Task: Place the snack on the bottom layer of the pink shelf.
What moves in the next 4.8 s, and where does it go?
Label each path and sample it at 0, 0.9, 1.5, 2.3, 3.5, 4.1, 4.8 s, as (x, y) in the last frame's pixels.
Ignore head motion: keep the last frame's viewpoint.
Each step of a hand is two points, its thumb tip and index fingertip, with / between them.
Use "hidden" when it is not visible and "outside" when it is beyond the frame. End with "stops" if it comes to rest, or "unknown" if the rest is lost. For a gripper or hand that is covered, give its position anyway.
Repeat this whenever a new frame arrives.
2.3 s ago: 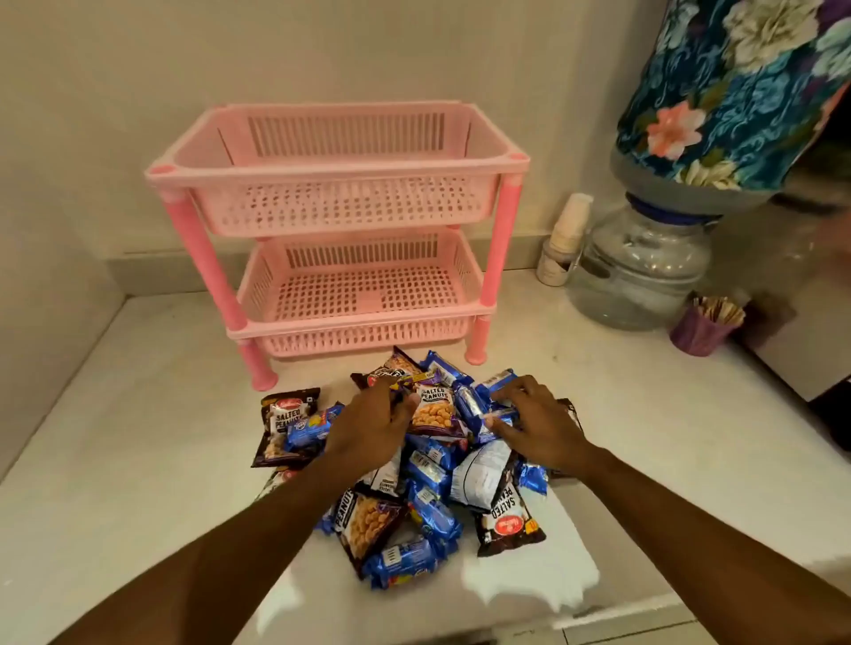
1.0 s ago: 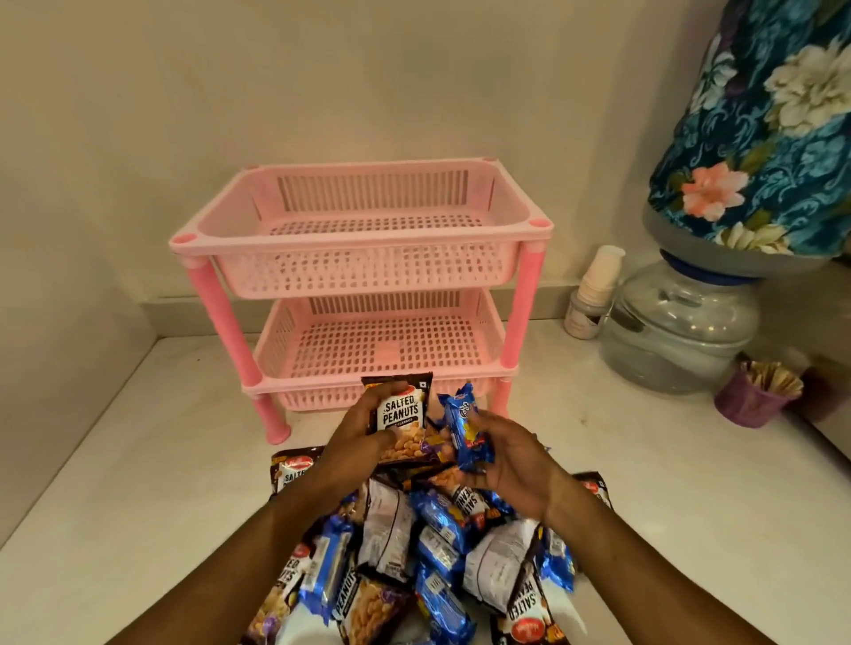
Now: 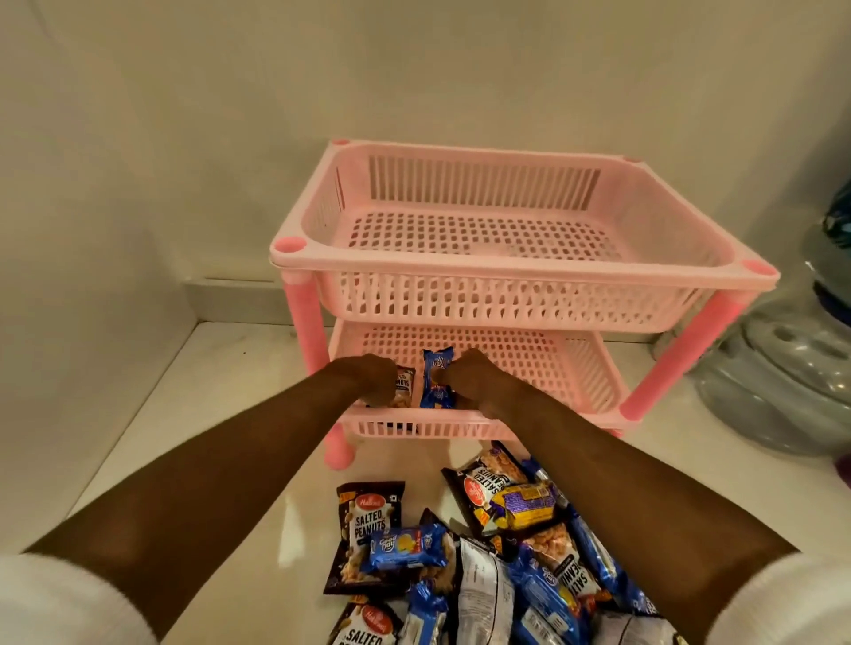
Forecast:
salted peanuts packet: (402, 386) (399, 390) (381, 385) stops
salted peanuts packet: (484, 483) (484, 483) (484, 483) (503, 472) (521, 419) (494, 362) (485, 391)
blue biscuit packet: hidden hidden hidden (588, 533) (577, 454) (532, 359) (513, 390)
left hand: (389, 396)/(391, 386) (387, 396)/(400, 360) (459, 417)/(468, 401) (502, 527)/(519, 477) (514, 428)/(519, 393) (495, 368)/(489, 354) (490, 404)/(482, 369)
right hand: (430, 372)/(441, 378) (423, 394)/(443, 383) (482, 392)/(482, 378) (578, 547)/(591, 519) (573, 459)/(560, 429) (522, 350)/(538, 338) (498, 396)/(521, 379)

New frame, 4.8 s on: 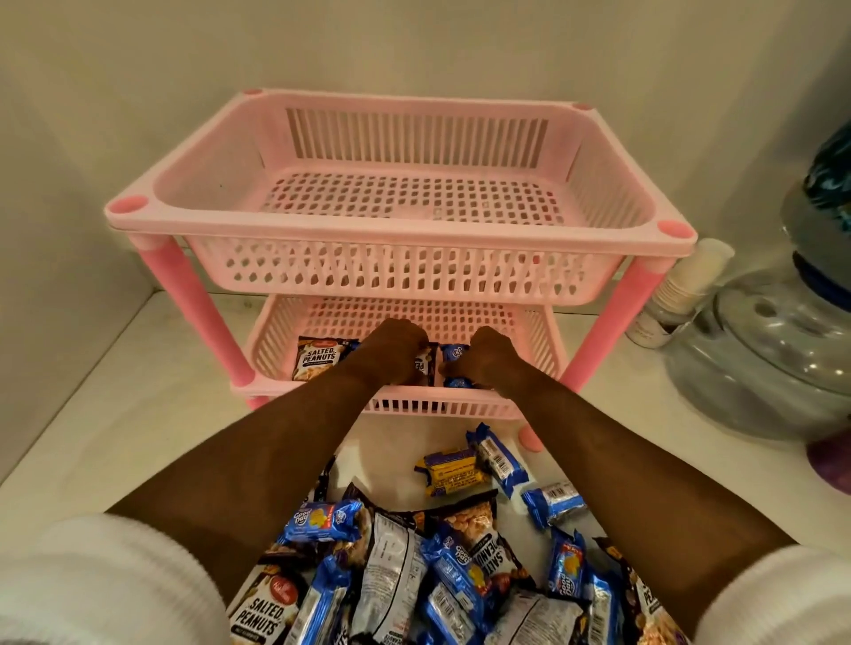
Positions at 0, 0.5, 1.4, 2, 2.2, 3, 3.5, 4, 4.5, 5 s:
salted peanuts packet: (423, 364) (418, 367) (404, 363) stops
yellow and purple snack packet: (451, 471) (451, 471) (467, 477) (469, 464) (468, 462) (453, 365) (472, 325) (496, 347) (483, 365) (483, 364)
blue biscuit packet: (497, 457) (497, 457) (484, 449) (487, 443) (491, 452) (496, 367) (505, 325) (504, 345) (503, 362) (509, 369)
left hand: (426, 379)/(424, 341) (411, 380)/(422, 346) (456, 485)/(472, 463) (474, 491)/(464, 446) (465, 488)/(474, 441) (473, 380)/(445, 346) (469, 327)/(449, 279) (498, 359)/(496, 328) (469, 375)/(472, 340) (476, 379)/(475, 341)
right hand: (436, 371)/(467, 353) (436, 376)/(468, 350) (492, 456)/(487, 453) (504, 478)/(506, 447) (498, 484)/(508, 442) (474, 381)/(484, 364) (488, 343)/(518, 332) (499, 361)/(509, 353) (504, 361)/(512, 356) (505, 358)/(512, 351)

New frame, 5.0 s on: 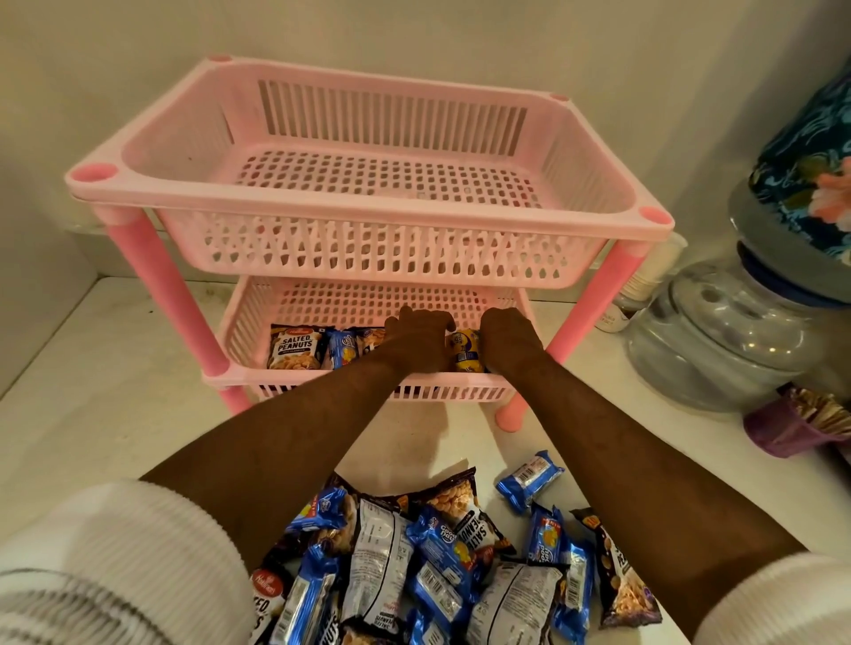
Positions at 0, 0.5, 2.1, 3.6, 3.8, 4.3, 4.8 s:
salted peanuts packet: (463, 515) (463, 515) (482, 461) (434, 303) (424, 293) stops
blue biscuit packet: (529, 480) (529, 480) (518, 434) (472, 297) stops
left hand: (457, 363)/(454, 326) (446, 418)/(449, 400) (471, 467)/(478, 436) (427, 323)/(426, 278) (439, 328)/(438, 289) (454, 327)/(445, 298) (446, 327)/(445, 295)
right hand: (484, 342)/(491, 335) (506, 399)/(492, 393) (502, 464)/(528, 419) (481, 321)/(478, 309) (466, 329)/(474, 316) (454, 336)/(456, 326) (454, 327)/(460, 310)

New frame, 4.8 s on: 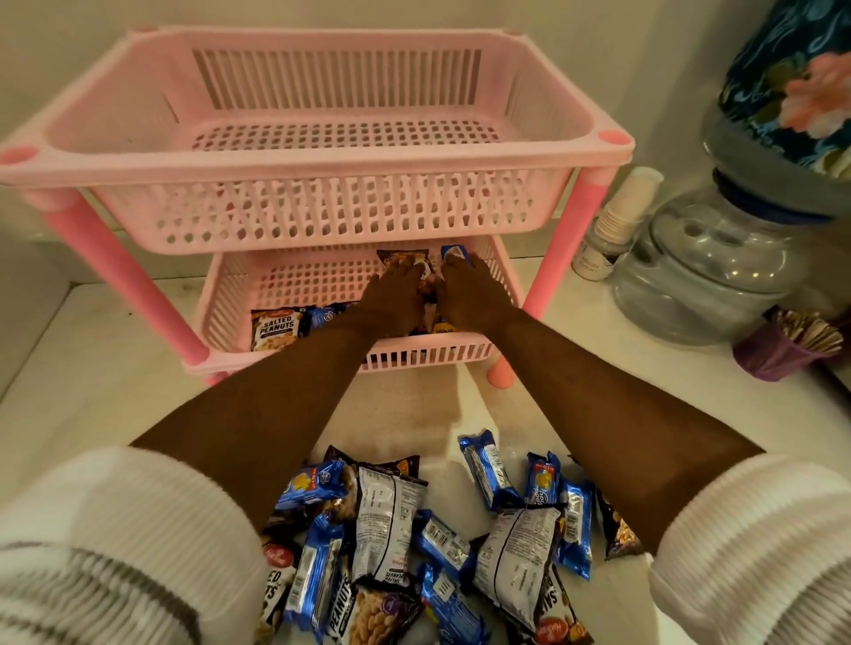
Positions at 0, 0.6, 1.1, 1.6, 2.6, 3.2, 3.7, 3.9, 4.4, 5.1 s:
salted peanuts packet: (404, 263) (423, 273) stops
blue biscuit packet: (488, 468) (488, 468) (488, 458) (451, 457) (280, 304) (327, 258) (332, 278) (343, 277) (345, 275) (338, 279)
salted peanuts packet: (517, 561) (517, 561) (514, 558) (519, 471) (306, 321) (357, 260) (378, 268) (375, 268) (374, 270) (372, 281)
left hand: (427, 291)/(422, 260) (489, 484)/(484, 445) (513, 479)/(494, 447) (438, 454)/(448, 430) (292, 302)/(292, 291) (334, 258)/(315, 238) (324, 281)/(324, 258) (332, 276)/(333, 258) (335, 275)/(335, 258) (311, 329)/(329, 305)
right hand: (433, 290)/(439, 273) (517, 465)/(525, 457) (513, 543)/(532, 490) (514, 454)/(524, 426) (299, 339)/(321, 298) (349, 255)/(372, 226) (370, 285)/(384, 270) (365, 292)/(379, 274) (373, 302)/(379, 270) (372, 312)/(373, 301)

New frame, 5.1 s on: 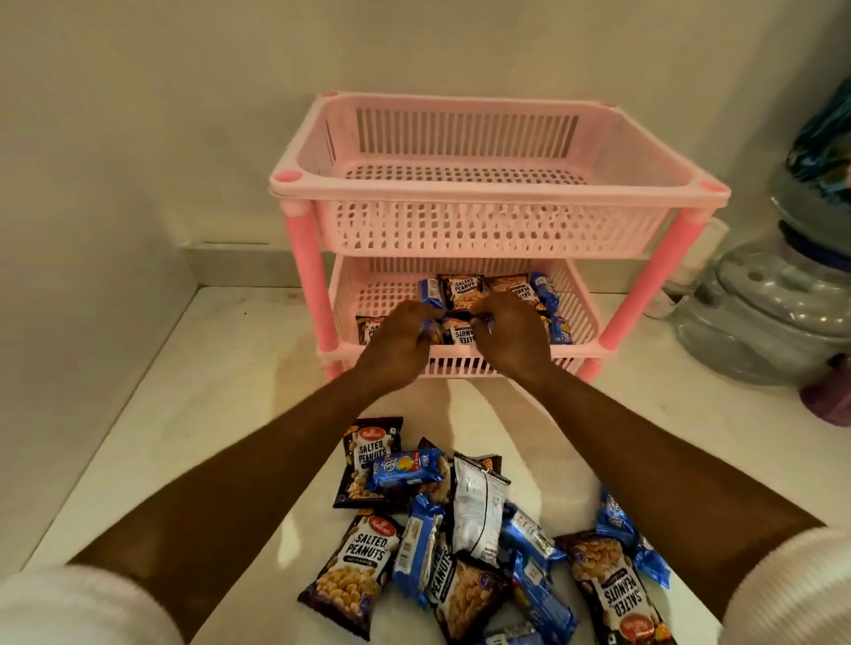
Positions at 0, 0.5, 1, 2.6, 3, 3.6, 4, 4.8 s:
blue biscuit packet: (407, 467) (407, 467) (417, 467) (388, 284) (380, 283) (371, 282) (366, 281) hidden
salted peanuts packet: (477, 509) (477, 509) (471, 488) (417, 288) (418, 287) (420, 286) (402, 289) hidden
left hand: (426, 331)/(440, 312) (414, 455)/(424, 436) (403, 491)/(408, 448) (395, 292)/(377, 258) unknown
right hand: (475, 321)/(474, 313) (470, 442)/(468, 428) (448, 524)/(474, 460) (421, 285)/(438, 274) unknown

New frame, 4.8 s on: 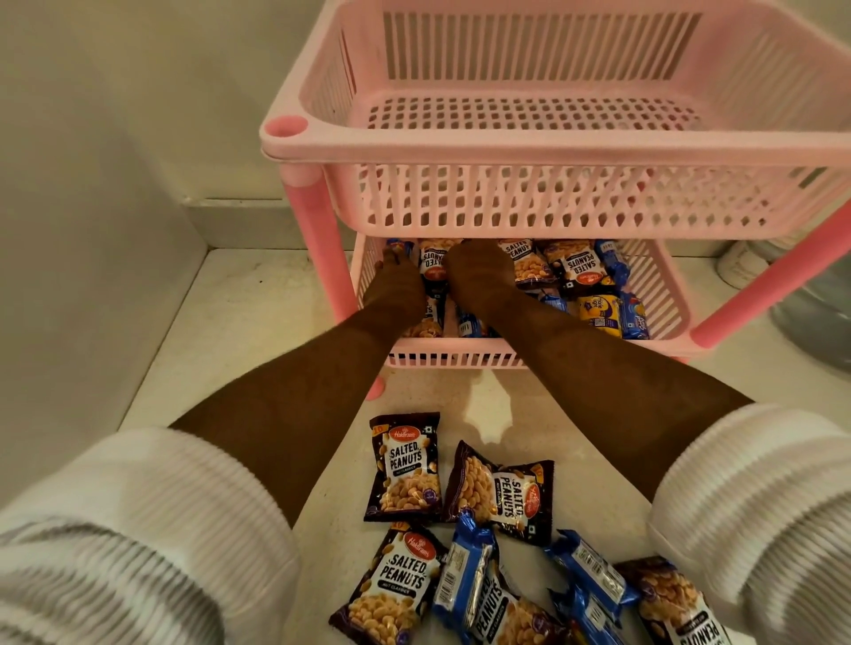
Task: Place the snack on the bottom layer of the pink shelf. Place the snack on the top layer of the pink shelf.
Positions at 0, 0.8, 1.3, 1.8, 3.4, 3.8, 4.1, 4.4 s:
salted peanuts packet: (406, 467) (406, 467) (410, 463) (434, 463) hidden (423, 187) (428, 187) (432, 186)
salted peanuts packet: (501, 492) (501, 492) (491, 496) (500, 484) hidden (590, 184) stops

